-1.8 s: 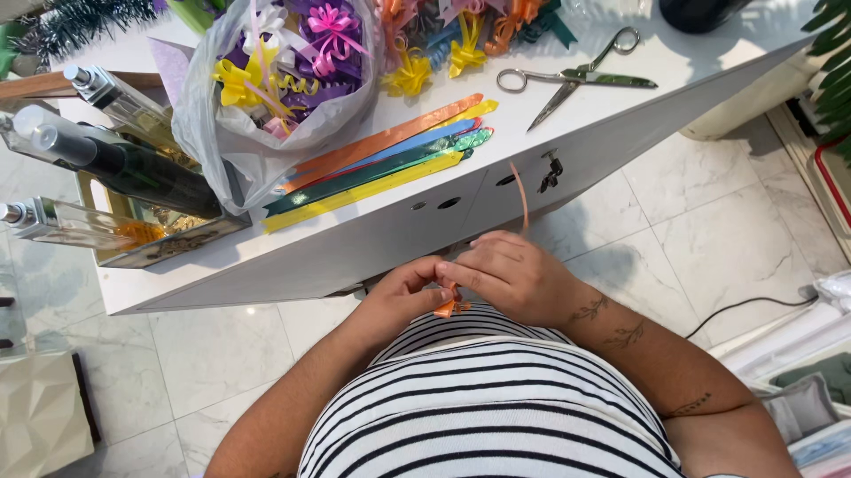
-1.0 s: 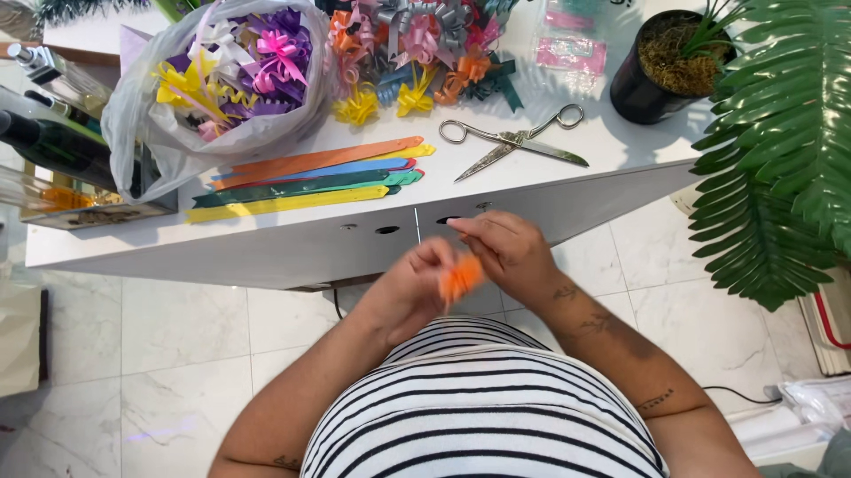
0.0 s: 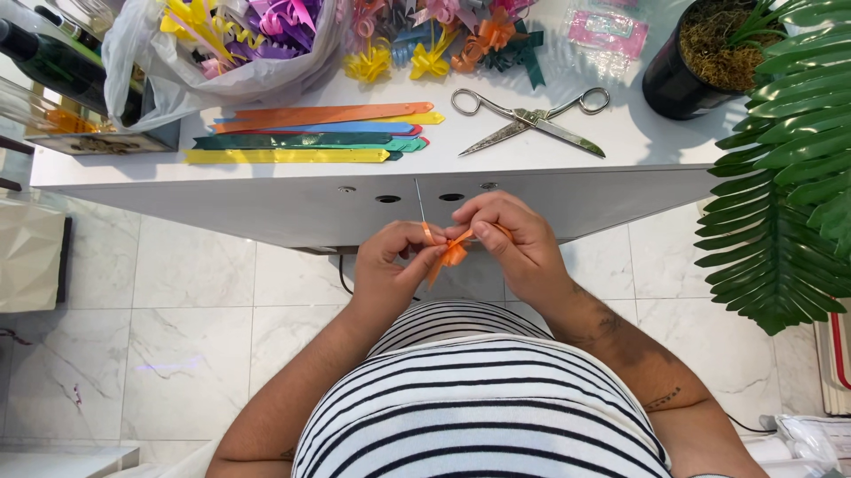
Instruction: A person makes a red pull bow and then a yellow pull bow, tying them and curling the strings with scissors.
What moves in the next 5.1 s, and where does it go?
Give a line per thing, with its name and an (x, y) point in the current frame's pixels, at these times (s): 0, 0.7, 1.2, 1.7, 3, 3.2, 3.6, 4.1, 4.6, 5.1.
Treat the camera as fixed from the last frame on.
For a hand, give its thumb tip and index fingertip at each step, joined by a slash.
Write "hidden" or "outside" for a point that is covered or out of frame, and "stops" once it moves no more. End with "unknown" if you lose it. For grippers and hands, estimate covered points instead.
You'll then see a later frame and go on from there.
orange ribbon pull bow: (451, 252) (434, 254) (421, 261) (403, 247) (397, 206) (400, 206) (398, 207) (401, 205) (407, 237) (403, 246)
left hand: (448, 248)/(443, 243) (432, 246)/(434, 230) (422, 254)/(429, 246) (405, 244)/(412, 241) (390, 205)/(395, 182) (398, 210)/(395, 176) (398, 217)/(395, 173) (381, 210)/(362, 181) (405, 224)/(402, 218) (399, 235)/(395, 227)
right hand: (479, 222)/(470, 243) (441, 216)/(437, 226) (420, 227)/(398, 217) (407, 203)/(389, 185) (416, 223)/(401, 224) (410, 224)/(399, 225) (402, 211)/(397, 205) (400, 206)/(404, 204) (403, 208)/(405, 206) (423, 196)/(424, 198)

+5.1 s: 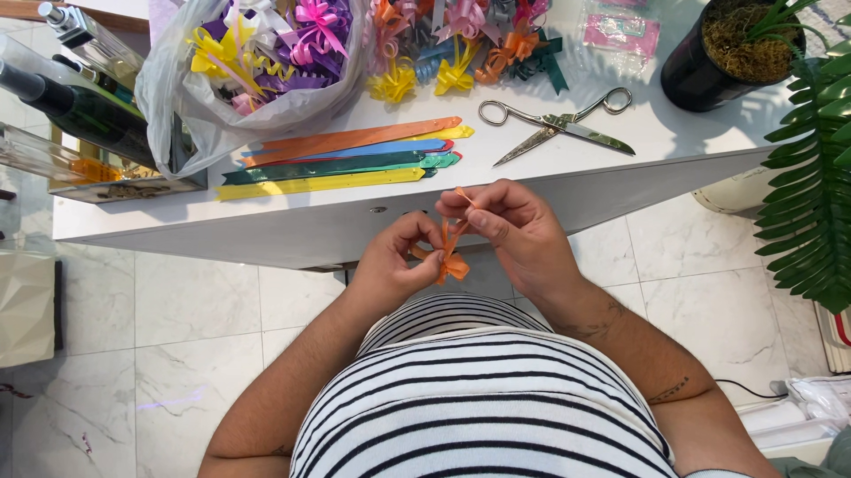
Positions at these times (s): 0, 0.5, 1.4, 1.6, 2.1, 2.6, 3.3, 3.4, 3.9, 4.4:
orange ribbon pull bow: (452, 263) (459, 273) (473, 255) (470, 247) (452, 237) (468, 253) (458, 250) (458, 250) (439, 260) (447, 275)
left hand: (441, 252)/(436, 244) (451, 261)/(451, 258) (469, 249)/(462, 245) (463, 241)/(458, 236) (439, 243)/(434, 245) (439, 265)/(441, 275) (447, 280)/(449, 279) (447, 282)/(450, 281) (416, 251)/(420, 252) (453, 250)/(451, 239)
right hand: (474, 212)/(473, 214) (476, 211)/(470, 213) (466, 206)/(476, 206) (476, 192)/(483, 195) (502, 176)/(505, 181) (503, 170)/(511, 175) (495, 161)/(504, 166) (494, 162)/(502, 167) (489, 185)/(503, 184) (455, 237)/(465, 205)

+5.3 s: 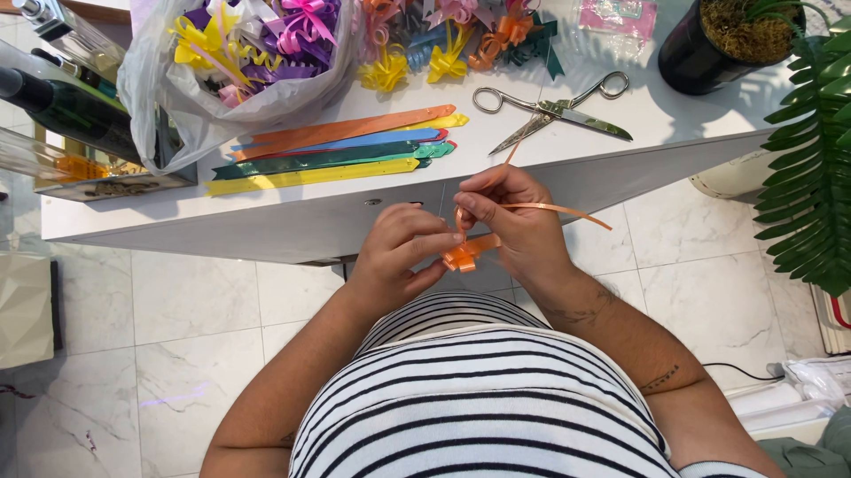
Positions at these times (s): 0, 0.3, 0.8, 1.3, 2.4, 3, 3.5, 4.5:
orange ribbon pull bow: (461, 255) (465, 256) (425, 243) (432, 239) (426, 239) (422, 247) (402, 251) (396, 240)
metal scissors: (553, 110) (553, 110) (553, 110) (553, 110) (553, 110) (553, 110) (540, 122) (608, 106)
left hand: (452, 256)/(461, 239) (459, 256)/(469, 246) (443, 244)/(430, 235) (445, 263)/(440, 244) (430, 250)/(435, 233) (426, 254)/(427, 249) (399, 259)/(402, 254) (403, 237)/(401, 252)
right hand: (458, 197)/(460, 187) (464, 191)/(465, 183) (474, 224)/(478, 212) (487, 224)/(487, 215) (473, 243)/(472, 241) (590, 131)/(591, 129) (545, 131)/(542, 118) (600, 121)/(586, 102)

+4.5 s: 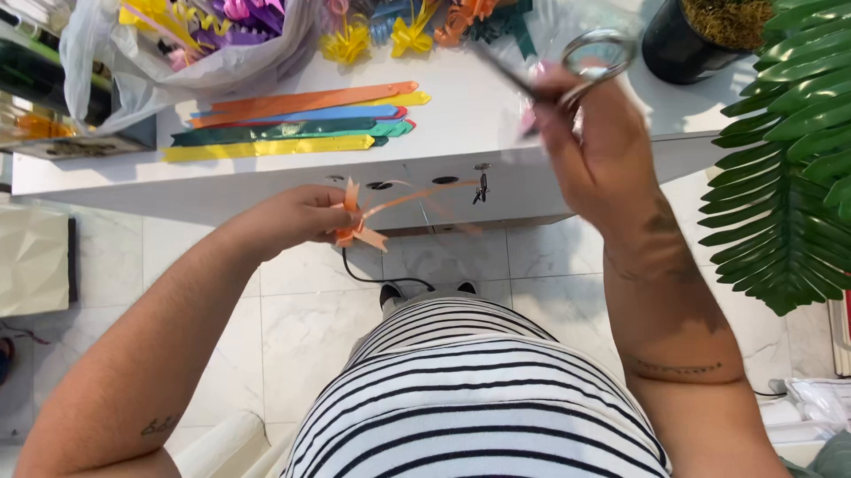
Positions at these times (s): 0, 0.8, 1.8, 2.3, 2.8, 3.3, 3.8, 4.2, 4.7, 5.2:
orange ribbon pull bow: (352, 222) (538, 168) (364, 259) (330, 278) (322, 277) (314, 293) (289, 284) (271, 277) (271, 262) (258, 244)
metal scissors: (552, 90) (704, 300) (433, 271) (371, 262) (356, 290) (350, 302) (358, 290) (377, 285) (408, 280) (418, 271)
clear plastic packets with pink labels: (535, 100) (588, 126) (589, 98) stops
left hand: (361, 219)/(358, 234) (519, 176)/(528, 169) (378, 273)/(378, 264) (342, 290)/(338, 283) (333, 291)/(330, 289) (309, 301)/(312, 299) (285, 292)/(285, 291) (267, 281)/(269, 283) (271, 262)/(271, 264) (258, 245)/(258, 247)
right hand: (547, 107)/(533, 85) (648, 274)/(664, 266) (405, 279)/(430, 271) (336, 280)/(375, 277) (332, 277)/(346, 295) (341, 278)/(350, 306) (359, 265)/(360, 300) (382, 257)/(378, 292) (416, 249)/(409, 287) (427, 245)/(418, 283)

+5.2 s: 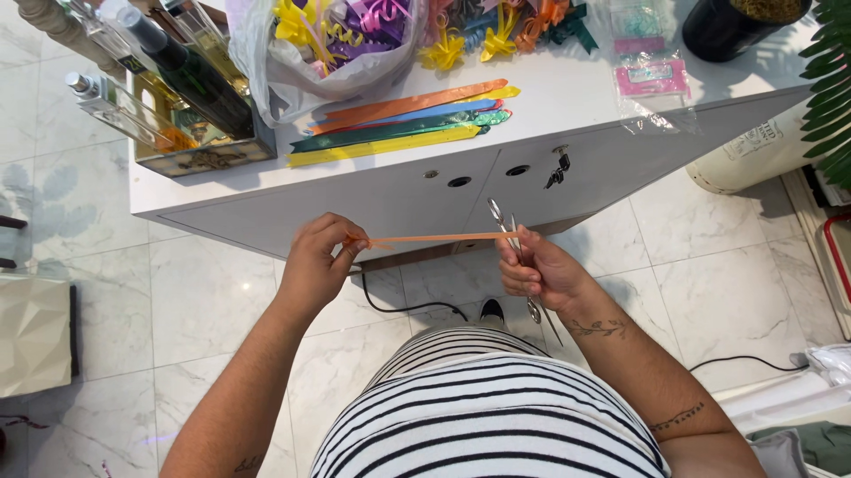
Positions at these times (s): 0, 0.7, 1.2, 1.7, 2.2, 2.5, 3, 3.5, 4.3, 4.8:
orange ribbon pull bow: (362, 242) (366, 239) (441, 145) outside outside outside outside outside outside hidden
metal scissors: (516, 247) (547, 219) (561, 206) (586, 114) (608, 112) (661, 154) (656, 170) (647, 156) (604, 87) (625, 77)
clear plastic packets with pink labels: (650, 78) (650, 78) (650, 78) (650, 78) (650, 78) (665, 70) outside outside outside outside
left hand: (366, 240)/(367, 242) (364, 244)/(363, 242) (449, 148)/(463, 129) outside outside (608, 80)/(656, 70) outside outside (432, 109)/(453, 88) (404, 165)/(410, 148)
right hand: (520, 223)/(513, 260) (571, 185)/(539, 228) (561, 189)/(535, 188) (575, 102)/(542, 95) (581, 129)/(569, 107) (635, 167)/(628, 145) (628, 178)/(618, 161) (630, 161)/(610, 145) (584, 85)/(578, 73) (474, 135)/(467, 120)

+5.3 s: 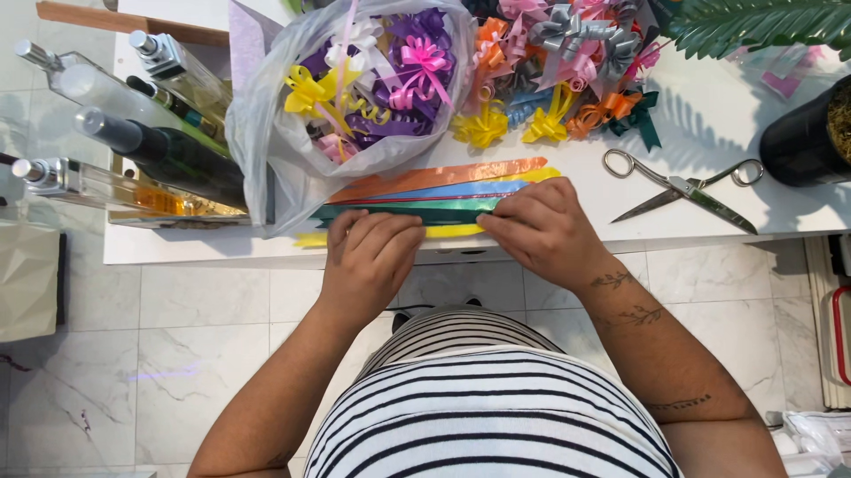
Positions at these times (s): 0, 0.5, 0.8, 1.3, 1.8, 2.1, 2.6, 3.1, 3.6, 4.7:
yellow ribbon pull bow strip: (432, 231) (401, 246) (431, 297) (376, 363) (445, 364) (558, 373) (739, 432) (797, 452) (718, 408) (535, 322)
left hand: (416, 240)/(423, 232) (375, 237)/(384, 233) (385, 268)/(386, 258) (426, 319)/(412, 303) (436, 291)/(443, 264) (484, 267)/(491, 257) (567, 336)/(582, 322) (583, 339)/(584, 338) (558, 328)/(547, 292) (485, 287)/(486, 284)
right hand: (486, 230)/(479, 222) (532, 227)/(529, 221) (546, 284)/(546, 282) (413, 329)/(412, 302) (454, 323)/(464, 316) (512, 327)/(518, 319) (570, 325)/(575, 328) (587, 331)/(589, 340) (579, 347)/(569, 345) (486, 291)/(485, 287)

